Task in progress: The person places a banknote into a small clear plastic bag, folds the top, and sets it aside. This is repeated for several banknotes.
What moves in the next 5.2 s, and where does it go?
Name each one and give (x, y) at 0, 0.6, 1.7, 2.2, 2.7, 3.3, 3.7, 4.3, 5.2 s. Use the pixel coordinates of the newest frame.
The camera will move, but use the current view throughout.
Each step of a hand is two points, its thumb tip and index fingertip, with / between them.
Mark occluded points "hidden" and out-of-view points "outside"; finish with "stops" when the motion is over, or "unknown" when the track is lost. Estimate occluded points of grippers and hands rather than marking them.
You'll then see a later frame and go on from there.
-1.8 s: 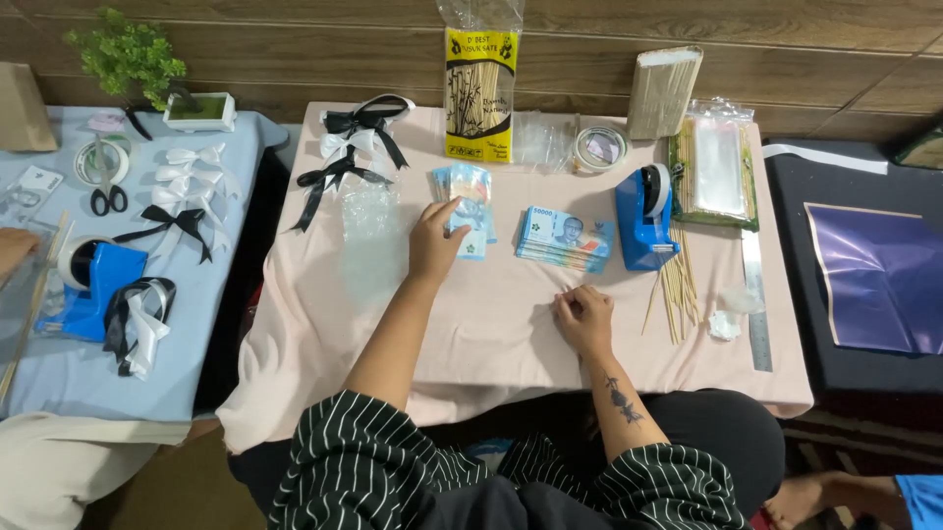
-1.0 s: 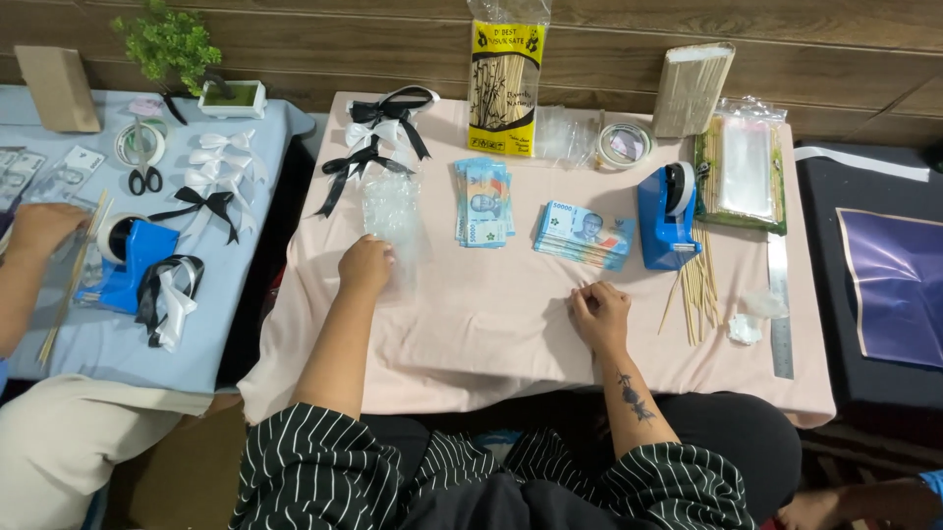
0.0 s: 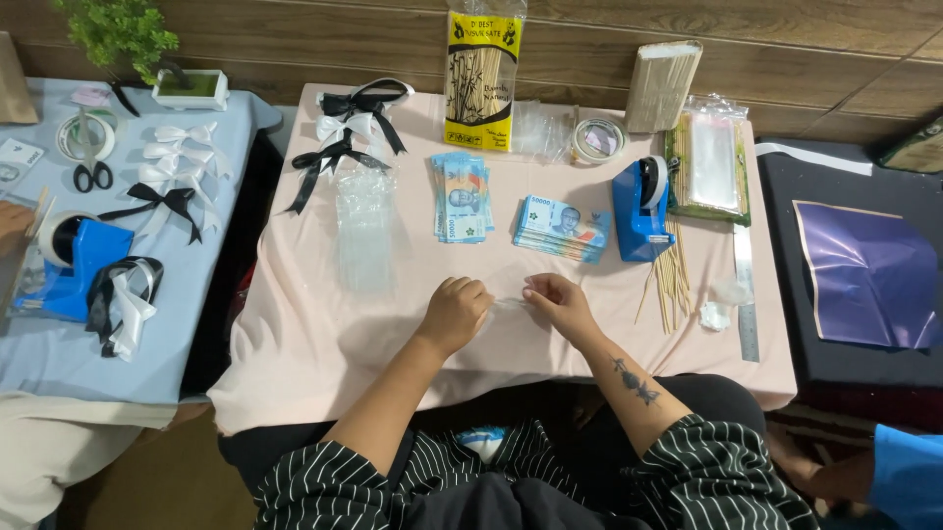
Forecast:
left hand: (479, 299)/(483, 308) (503, 305)/(497, 291) (508, 306)/(508, 298) (496, 289)/(500, 279) (503, 303)/(506, 299) (502, 304)/(500, 302) (507, 311)/(504, 303) (496, 305)/(498, 292) (487, 293)/(486, 286)
right hand: (520, 291)/(524, 284) (534, 271)/(514, 300) (505, 309)/(510, 296) (526, 292)/(527, 297) (512, 291)/(513, 276) (511, 307)/(512, 301) (520, 307)/(519, 303) (528, 289)/(528, 284) (586, 252)/(581, 248)

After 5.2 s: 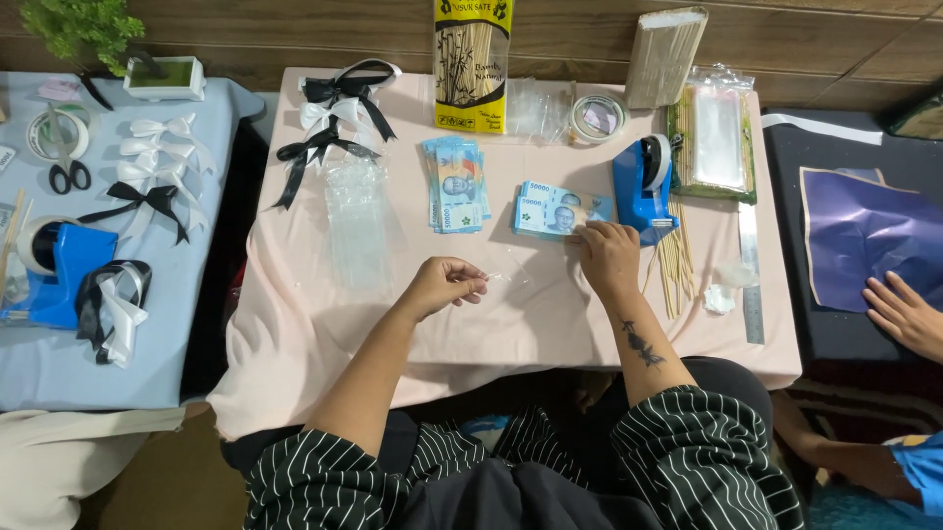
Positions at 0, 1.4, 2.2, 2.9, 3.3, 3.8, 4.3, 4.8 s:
clear plastic bag: (491, 291) (479, 290) (470, 313) (482, 303) (500, 252) (488, 254) stops
blue 50000 banknote: (561, 216) (540, 264) (531, 281) (518, 284) (532, 242) (509, 255) (502, 255) (488, 256)
left hand: (485, 286)/(484, 278) (473, 282)/(474, 275) (477, 298)/(478, 292) (487, 290)/(478, 256) (496, 281)/(498, 273) (480, 261)/(454, 234) (483, 262)/(454, 242) (490, 264)/(466, 248)
right hand: (586, 238)/(580, 233) (572, 267)/(570, 257) (564, 276)/(561, 266) (547, 280)/(542, 271) (557, 255)/(556, 247) (537, 267)/(537, 259) (538, 268)/(538, 263) (529, 273)/(533, 269)

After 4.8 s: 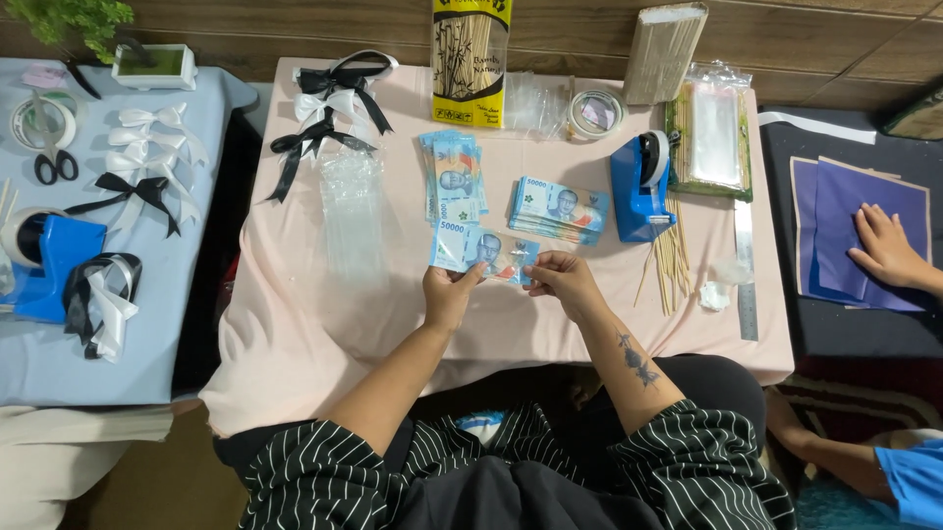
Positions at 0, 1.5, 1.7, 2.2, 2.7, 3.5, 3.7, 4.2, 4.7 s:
clear plastic bag: (485, 253) (479, 253) (475, 252) (500, 252) (498, 258) (498, 274) (496, 274) (486, 276) (461, 282)
blue 50000 banknote: (485, 253) (478, 253) (472, 252) (500, 252) (497, 258) (495, 274) (494, 274) (486, 276) (461, 282)
left hand: (486, 261)/(463, 244) (505, 265)/(485, 255) (503, 266)/(484, 260) (461, 243)/(451, 229) (461, 253)/(456, 245) (445, 293)/(460, 291) (456, 289)/(461, 288) (454, 288)/(458, 288) (484, 286)/(484, 274)
right hand: (526, 270)/(530, 266) (527, 269)/(543, 252) (522, 272)/(527, 256) (538, 265)/(552, 264) (552, 246)/(548, 258) (548, 279)/(540, 277) (563, 276)/(547, 265) (465, 308)/(481, 270) (474, 308)/(495, 270)

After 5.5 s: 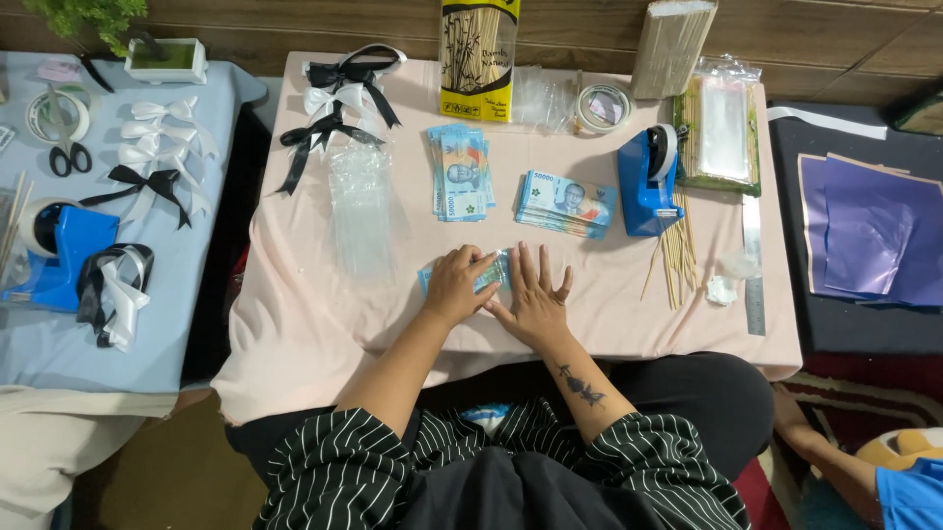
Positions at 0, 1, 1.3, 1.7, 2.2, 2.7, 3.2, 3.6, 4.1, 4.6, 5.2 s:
clear plastic bag: (466, 274) (466, 276) (464, 275) (465, 272) (465, 275) (465, 277) (473, 277) (480, 252) (464, 249) (467, 171) (466, 167)
blue 50000 banknote: (466, 274) (466, 276) (464, 275) (465, 272) (465, 275) (465, 277) (473, 277) (480, 252) (464, 249) (467, 171) (466, 167)
left hand: (496, 285)/(494, 258) (494, 282)/(502, 253) (493, 283)/(496, 261) (485, 286)/(500, 255) (488, 289)/(497, 254) (486, 289)/(494, 252) (476, 302)/(473, 270) (468, 261)/(473, 257) (448, 249)/(450, 229) (453, 179)/(453, 161) (369, 257)/(373, 252)
right hand: (481, 304)/(514, 251) (480, 307)/(508, 255) (480, 315)/(500, 262) (487, 334)/(500, 281) (489, 331)/(501, 290) (490, 327)/(504, 295) (493, 323)/(505, 296) (528, 288)/(526, 300) (522, 291)/(524, 303) stops

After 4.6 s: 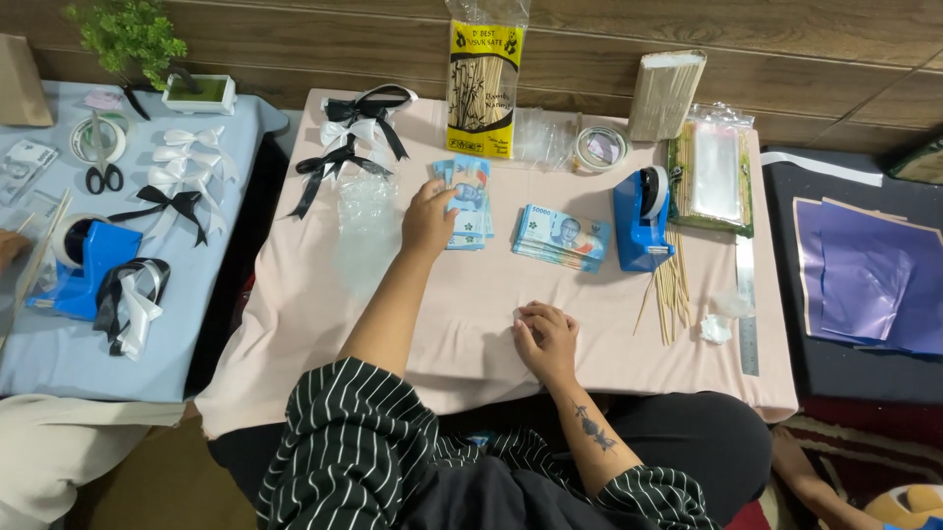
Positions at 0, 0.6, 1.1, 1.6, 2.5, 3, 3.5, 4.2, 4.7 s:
clear plastic bag: (367, 236) (366, 243) (476, 315) (495, 321) (489, 317) (500, 316) (490, 298) (498, 308) (491, 315)
left hand: (454, 210)/(455, 193) (371, 281)/(375, 276) (482, 314)/(484, 318) (494, 321)/(493, 305) (496, 315)/(502, 306) (497, 328)/(500, 313) (457, 296)/(456, 274) (488, 311)/(505, 290) (477, 312)/(481, 302)
right hand: (514, 322)/(520, 333) (513, 321)/(519, 331) (528, 303)/(545, 281) (501, 323)/(511, 309) (498, 318)/(506, 316) (526, 296)/(526, 299) (546, 294)/(543, 298) (516, 297)/(508, 287) (510, 311)/(513, 305)

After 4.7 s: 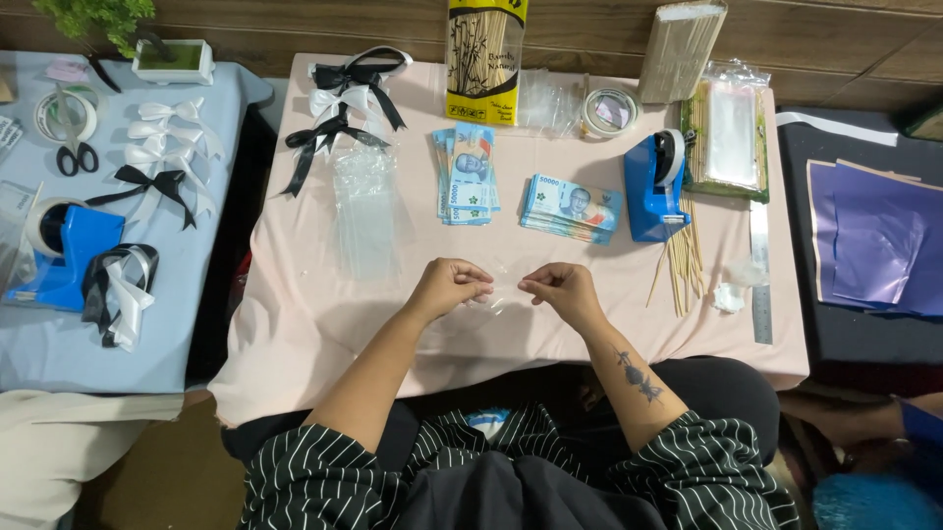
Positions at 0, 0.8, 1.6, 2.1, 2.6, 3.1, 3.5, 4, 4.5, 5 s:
clear plastic bag: (504, 294) (490, 282) (477, 289) (474, 288) (465, 294) (468, 288) (469, 298) (473, 302) (481, 302) (497, 253)
blue 50000 banknote: (572, 202) (565, 218) (548, 253) (545, 251) (537, 265) (535, 263) (531, 278) (526, 283) (517, 283) (532, 246)
left hand: (487, 291)/(491, 280) (482, 281)/(480, 264) (483, 281)/(479, 261) (483, 280)/(488, 257) (479, 282)/(481, 269) (478, 273)/(480, 260) (481, 286)/(480, 266) (481, 289)/(483, 284) (484, 286)/(486, 264) (489, 271)/(482, 252)
right hand: (521, 288)/(524, 282) (600, 234)/(591, 231) (579, 261)/(580, 249) (574, 261)/(576, 253) (571, 268)/(571, 257) (570, 267)/(569, 255) (569, 276)/(567, 265) (561, 279)/(557, 268) (552, 280)/(548, 270) (562, 258)/(563, 247)

